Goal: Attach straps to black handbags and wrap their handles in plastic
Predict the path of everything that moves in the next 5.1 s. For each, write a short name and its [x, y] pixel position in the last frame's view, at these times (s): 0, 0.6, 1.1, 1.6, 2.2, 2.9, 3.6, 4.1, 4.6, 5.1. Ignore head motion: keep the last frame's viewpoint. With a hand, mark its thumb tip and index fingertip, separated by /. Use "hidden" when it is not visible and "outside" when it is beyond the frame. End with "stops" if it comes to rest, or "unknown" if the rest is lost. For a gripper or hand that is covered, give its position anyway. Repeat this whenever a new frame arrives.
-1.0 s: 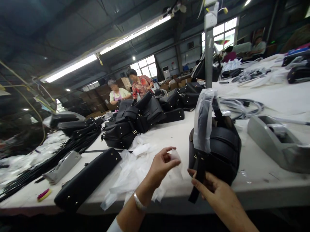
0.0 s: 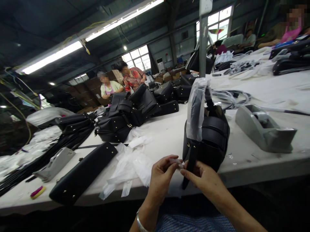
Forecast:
black handbag with plastic-wrapped handle: [207, 139] [206, 138] [205, 138] [205, 137] [204, 136] [204, 134] [200, 138] [200, 139] [202, 141] [203, 139]
small clear plastic sleeve: [176, 179] [177, 184] [165, 197] [171, 190] [174, 196] [186, 163] [191, 158] [188, 163] [189, 158] [190, 158]
left hand: [179, 163]/[178, 157] [179, 168]/[177, 161] [175, 184]/[168, 180] [175, 194]/[170, 188] [179, 181]/[177, 178] [187, 148]/[188, 147] [190, 167]/[194, 162] [180, 173]/[183, 166] [191, 164]/[191, 165] [192, 165]/[190, 163]
right hand: [180, 168]/[181, 165] [180, 167]/[183, 167] [190, 161]/[182, 164] [188, 158]/[182, 158] [187, 159]/[181, 159] [190, 154]/[194, 168] [193, 154]/[199, 170] [192, 155]/[195, 171] [225, 152]/[222, 158] unknown

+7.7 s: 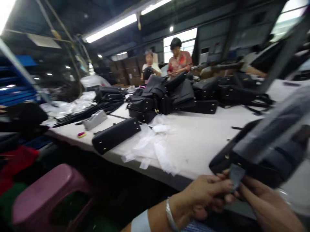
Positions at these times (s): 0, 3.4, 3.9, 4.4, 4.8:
black handbag with plastic-wrapped handle: [262, 155] outside stops
black handbag with gold clasp: hidden [187, 94] [191, 89] [197, 82] [211, 133]
left hand: [238, 184]/[239, 198] [193, 106]/[190, 94] [192, 86]/[190, 84] [200, 70]/[201, 71] [226, 114]/[227, 116]

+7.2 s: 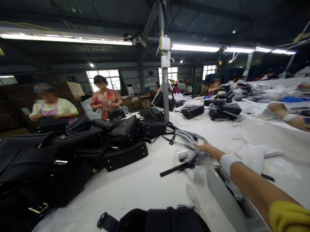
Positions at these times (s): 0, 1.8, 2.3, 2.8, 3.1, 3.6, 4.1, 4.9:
black strap in plastic sleeve: hidden hidden hidden [158, 145] outside hidden hidden hidden
bundle of plastic-sleeved straps: [190, 143] [162, 169] [165, 169] [175, 181] stops
right hand: [194, 138]/[196, 136] [175, 170]/[173, 166] [176, 164]/[175, 158] [170, 148]/[170, 144] [186, 229]/[160, 210] unknown

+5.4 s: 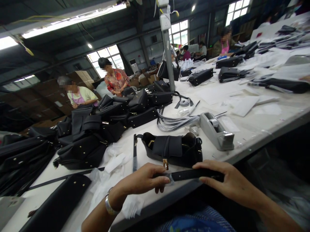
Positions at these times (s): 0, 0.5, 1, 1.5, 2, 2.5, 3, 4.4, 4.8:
black strap in plastic sleeve: [167, 178] [161, 177] [150, 174] [148, 173] [157, 177] [156, 180] [156, 179] [153, 181] [156, 182]
left hand: [171, 180]/[168, 188] [165, 181]/[159, 189] [151, 180]/[150, 182] [149, 177]/[148, 181] [160, 179]/[158, 186] [150, 182]/[159, 176] [151, 180]/[159, 173] [152, 179]/[156, 175] [158, 181]/[153, 191]
right hand: [200, 178]/[193, 167] [211, 171]/[204, 163] [230, 164]/[225, 155] [232, 160]/[228, 152] [207, 167]/[202, 163] [208, 183]/[201, 179] [208, 184]/[202, 181] [191, 180]/[189, 183] [193, 173]/[192, 181]

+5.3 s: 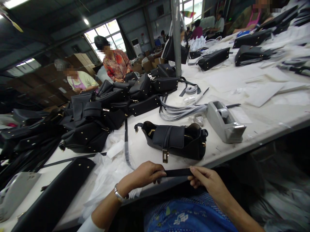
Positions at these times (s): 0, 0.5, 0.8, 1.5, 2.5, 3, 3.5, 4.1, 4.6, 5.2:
black handbag with gold clasp: [173, 140] [173, 140] [183, 144] [176, 143] [173, 143] [174, 144] [172, 144] [172, 144] [173, 145] [175, 145]
black strap in plastic sleeve: [162, 173] [165, 154] [172, 133] [183, 129] [166, 141] [164, 145] [166, 145] [164, 146] [166, 137] [156, 139]
left hand: [167, 174]/[164, 180] [182, 155]/[182, 160] [197, 131]/[189, 140] [202, 131]/[192, 132] [200, 132]/[188, 135] [198, 133]/[189, 133] [199, 134]/[190, 135] [195, 135]/[186, 138] [194, 137]/[193, 130] [191, 142]/[194, 135]
right hand: [189, 168]/[187, 174] [214, 147]/[210, 139] [202, 135]/[199, 125] [197, 136]/[199, 127] [196, 136]/[200, 130] [196, 136]/[198, 130] [195, 135]/[196, 130] [194, 137]/[196, 132] [195, 137]/[196, 132] [197, 140]/[197, 136]

